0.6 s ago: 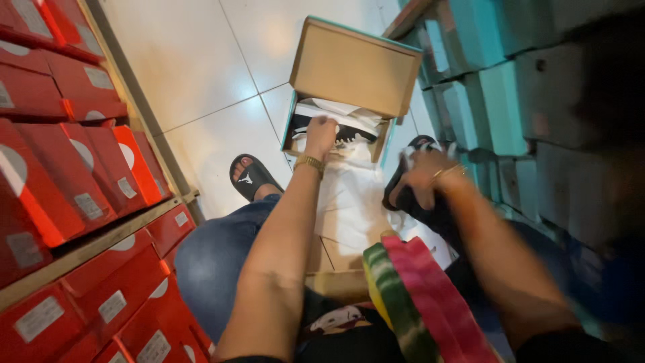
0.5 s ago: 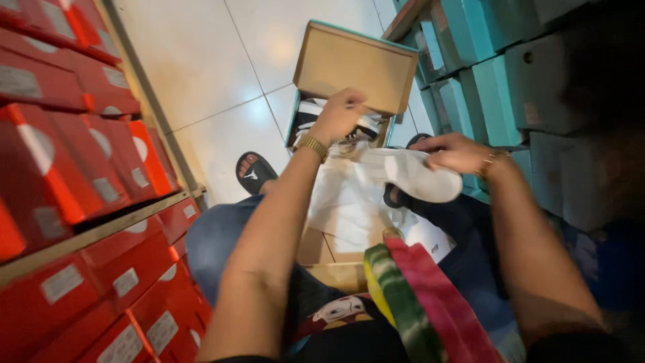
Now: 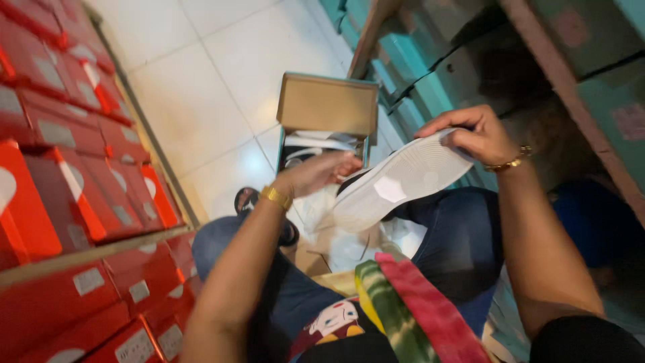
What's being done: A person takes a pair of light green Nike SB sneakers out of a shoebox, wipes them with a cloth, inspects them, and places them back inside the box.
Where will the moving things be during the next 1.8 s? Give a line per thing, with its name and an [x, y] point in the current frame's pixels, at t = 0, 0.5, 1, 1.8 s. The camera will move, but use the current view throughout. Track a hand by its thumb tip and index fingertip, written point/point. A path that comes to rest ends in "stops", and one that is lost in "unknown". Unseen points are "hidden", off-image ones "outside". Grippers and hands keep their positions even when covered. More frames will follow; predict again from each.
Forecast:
black and grey Nike sneaker with white sole: [401, 179] [391, 147] [355, 96] [354, 85]
left hand: [360, 172]/[357, 184] [358, 147]/[358, 162] [352, 135]/[349, 135] [359, 137]/[336, 142]
right hand: [449, 146]/[425, 140] [460, 99]/[450, 82] [494, 84]/[510, 93] [415, 85]/[398, 52]

